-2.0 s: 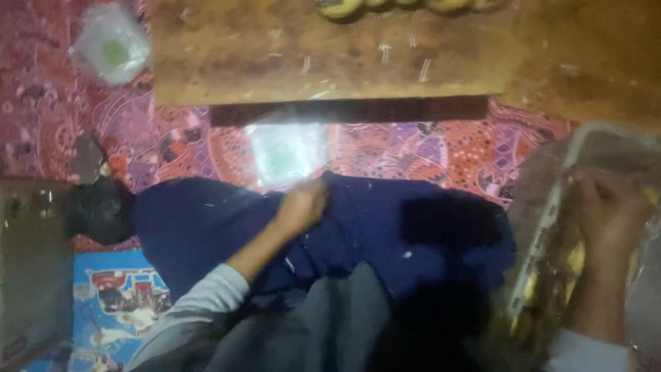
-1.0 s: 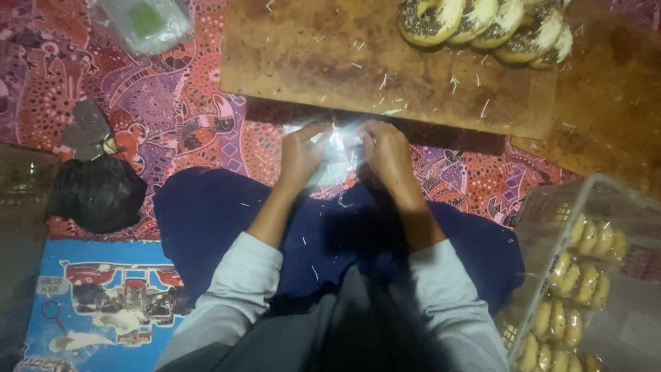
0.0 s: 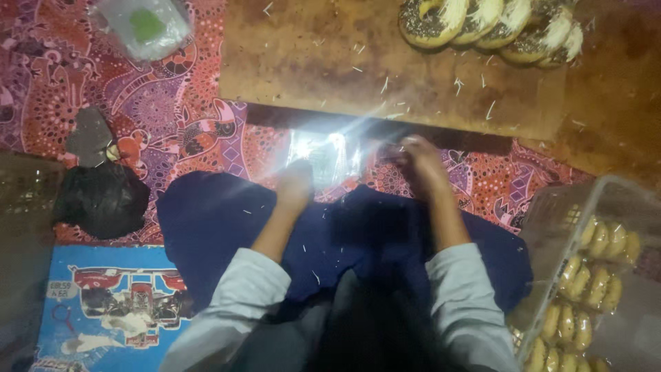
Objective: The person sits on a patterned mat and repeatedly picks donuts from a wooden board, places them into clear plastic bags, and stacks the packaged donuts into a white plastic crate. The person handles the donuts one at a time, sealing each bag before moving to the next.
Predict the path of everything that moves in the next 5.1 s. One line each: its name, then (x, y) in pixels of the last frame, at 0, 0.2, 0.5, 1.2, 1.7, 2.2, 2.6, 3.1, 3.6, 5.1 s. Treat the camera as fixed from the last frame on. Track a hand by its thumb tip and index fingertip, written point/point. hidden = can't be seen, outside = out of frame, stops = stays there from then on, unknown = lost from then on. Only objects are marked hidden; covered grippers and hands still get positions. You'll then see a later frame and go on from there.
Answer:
chocolate and cheese topped donut: (432, 21) (432, 21) (432, 21) (432, 21) (432, 21) (440, 8) (420, 80) (337, 105) (323, 141) (162, 320)
clear plastic bag with green logo: (322, 160) (320, 152) (320, 161) (370, 190) (386, 151) (342, 67) (312, 65) (321, 97) (304, 170) (129, 341)
left hand: (309, 179)/(310, 167) (310, 189)/(310, 190) (315, 183)/(312, 169) (375, 182)/(373, 165) (383, 177)/(386, 166) (316, 60)/(323, 53) (279, 55)/(308, 42) (345, 108)/(353, 88) (355, 181)/(295, 156) (186, 282)/(187, 268)
right hand: (390, 149)/(407, 136) (345, 143)/(354, 130) (427, 120)/(434, 117) (393, 183)/(389, 174) (382, 150)/(402, 113) (439, 64)/outside (411, 116)/(448, 43) (351, 125)/(373, 83) (349, 147)/(355, 104) (273, 241)/(265, 216)

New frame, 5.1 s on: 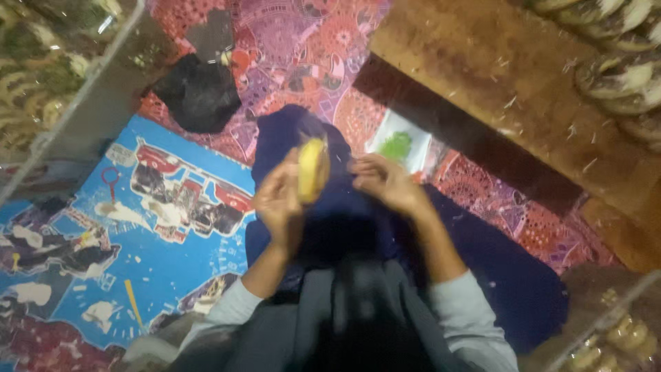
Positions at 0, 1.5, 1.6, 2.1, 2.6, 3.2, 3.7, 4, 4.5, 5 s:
chocolate and cheese topped donut: (312, 170) (424, 156) (452, 157) (461, 177) stops
chocolate and cheese topped donut: (611, 76) (611, 76) (611, 76) (611, 76) (611, 76) (611, 76) (571, 69) (502, 71) (497, 75) (334, 171)
clear plastic bag with green logo: (312, 163) (419, 156) (447, 157) (459, 178) stops
clear plastic bag with green logo: (401, 144) (401, 144) (417, 128) (409, 134) (445, 112) (513, 77) (486, 41) (507, 61) (501, 77) (338, 165)
left hand: (294, 165)/(298, 153) (408, 148)/(411, 140) (410, 119)/(414, 112) (390, 118)/(393, 115) (416, 107)/(420, 82) (495, 74)/(496, 43) (452, 23)/(464, 26) (477, 49)/(472, 43) (481, 136)/(488, 123) (315, 152)/(317, 146)
right hand: (356, 173)/(354, 149) (430, 156)/(432, 147) (456, 155)/(459, 151) (444, 121)/(442, 129) (443, 123)/(445, 113) (485, 127)/(494, 105) (542, 93)/(593, 63) (489, 104)/(532, 72) (473, 104)/(527, 77) (353, 162)/(362, 150)

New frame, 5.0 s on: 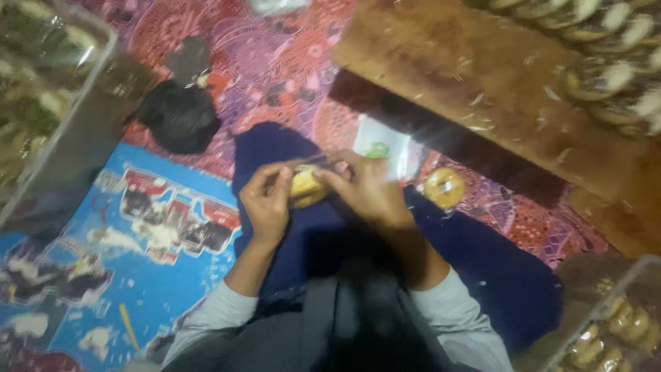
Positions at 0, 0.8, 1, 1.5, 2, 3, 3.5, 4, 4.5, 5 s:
chocolate and cheese topped donut: (307, 186) (277, 181) (288, 197) (287, 160) (429, 170) (440, 192) stops
chocolate and cheese topped donut: (599, 76) (599, 76) (599, 76) (599, 76) (599, 76) (599, 76) (599, 76) (571, 84) (469, 96) (448, 113)
clear plastic bag with green logo: (308, 180) (281, 178) (288, 193) (287, 161) (427, 169) (437, 192) stops
clear plastic bag with green logo: (387, 148) (387, 148) (387, 148) (387, 148) (384, 146) (393, 142) (432, 127) (434, 97) (450, 100) (433, 117)
left hand: (288, 169)/(290, 163) (275, 186)/(275, 173) (247, 170)/(250, 156) (258, 178)/(262, 189) (390, 141)/(396, 132) (392, 119)/(385, 91) (419, 131)/(420, 113) (424, 59)/(449, 65) (436, 89)/(456, 85) (441, 167)/(450, 160)
right hand: (325, 176)/(334, 164) (319, 206)/(316, 166) (311, 193)/(304, 178) (324, 159)/(328, 170) (438, 164)/(442, 154) (416, 134)/(417, 129) (440, 141)/(456, 116) (546, 105)/(600, 62) (464, 129)/(500, 93) (432, 139)/(468, 106)

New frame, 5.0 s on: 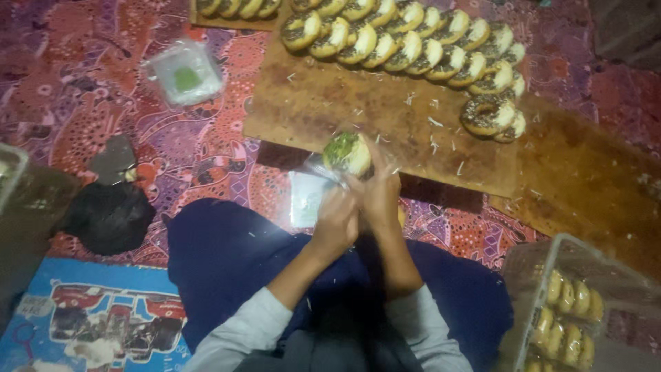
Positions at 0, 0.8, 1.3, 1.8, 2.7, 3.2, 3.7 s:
chocolate and cheese topped donut: (385, 219) (385, 219) (385, 219) (385, 219) (382, 219) (380, 219) (406, 211)
chocolate and cheese topped donut: (347, 154) (201, 311) (205, 265) (213, 277) (382, 215) stops
clear plastic bag with green logo: (383, 220) (383, 220) (383, 220) (383, 220) (381, 220) (380, 220) (409, 216)
clear plastic bag with green logo: (343, 158) (195, 305) (201, 262) (208, 279) (377, 216) (381, 215) (383, 217)
left hand: (359, 201)/(363, 194) (208, 277)/(210, 265) (219, 283)/(221, 271) (188, 271)/(196, 272) (349, 223)/(343, 213) (376, 214)/(366, 205) (358, 220)/(367, 204)
right hand: (347, 178)/(368, 143) (206, 288)/(194, 275) (255, 291)/(248, 252) (247, 246)/(246, 242) (386, 210)/(388, 206) (401, 218)/(391, 217) (434, 229)/(428, 223)

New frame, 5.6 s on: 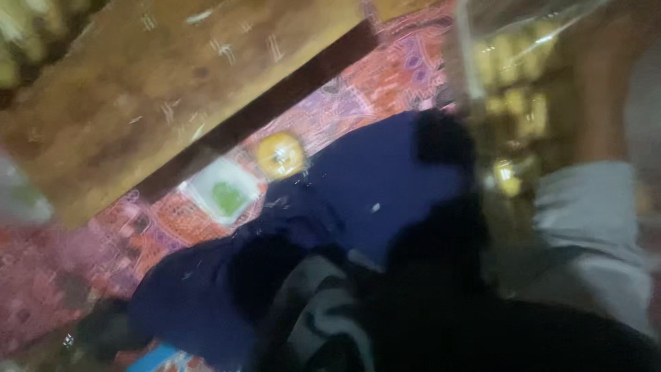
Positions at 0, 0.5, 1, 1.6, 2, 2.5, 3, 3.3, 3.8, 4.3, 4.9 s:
chocolate and cheese topped donut: (280, 155) (275, 172) (290, 156) stops
chocolate and cheese topped donut: outside outside outside outside outside outside (243, 94) (187, 144) (170, 203) outside outside
clear plastic bag with green logo: (280, 155) (275, 172) (291, 155) stops
clear plastic bag with green logo: (222, 190) (222, 190) (243, 186) (220, 196) (212, 182) (191, 143) (180, 132) (190, 144) (176, 198) (193, 353) (201, 345)
left hand: (225, 252)/(222, 227) (189, 251)/(181, 236) (221, 190)/(219, 180) (192, 210)/(141, 209) (226, 207)/(212, 196) (132, 152)/(150, 131) (128, 141)/(146, 109) (179, 138)/(190, 118) (215, 252)/(192, 244) outside/(148, 368) outside

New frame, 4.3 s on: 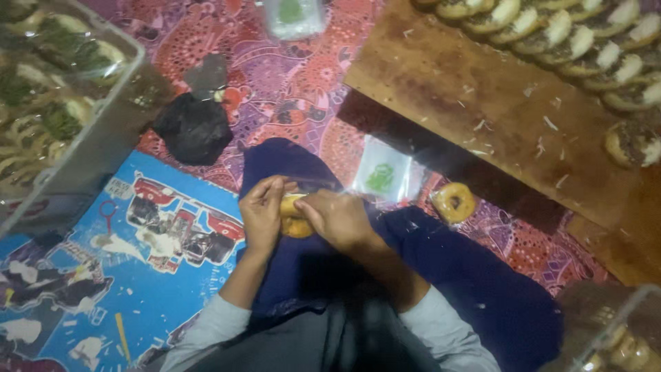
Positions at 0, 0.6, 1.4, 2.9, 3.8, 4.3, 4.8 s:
chocolate and cheese topped donut: (453, 203) (453, 203) (453, 203) (450, 215) (587, 310) outside outside
chocolate and cheese topped donut: (296, 215) (304, 218) (314, 178) (451, 207) (593, 304) outside outside
clear plastic bag with green logo: (451, 203) (451, 203) (451, 203) (448, 215) (582, 308) outside outside
clear plastic bag with green logo: (297, 209) (308, 212) (311, 179) (447, 208) (584, 301) outside outside
left hand: (279, 182)/(286, 179) (279, 198)/(286, 193) (274, 184)/(278, 191) (452, 195)/(452, 185) (489, 242)/(484, 218) (490, 282)/(491, 258) (555, 349)/(562, 324)
right hand: (304, 202)/(306, 197) (344, 178)/(345, 165) (342, 171)/(337, 173) (490, 208)/(473, 213) (607, 313)/(602, 299) outside (571, 349)/(585, 358)

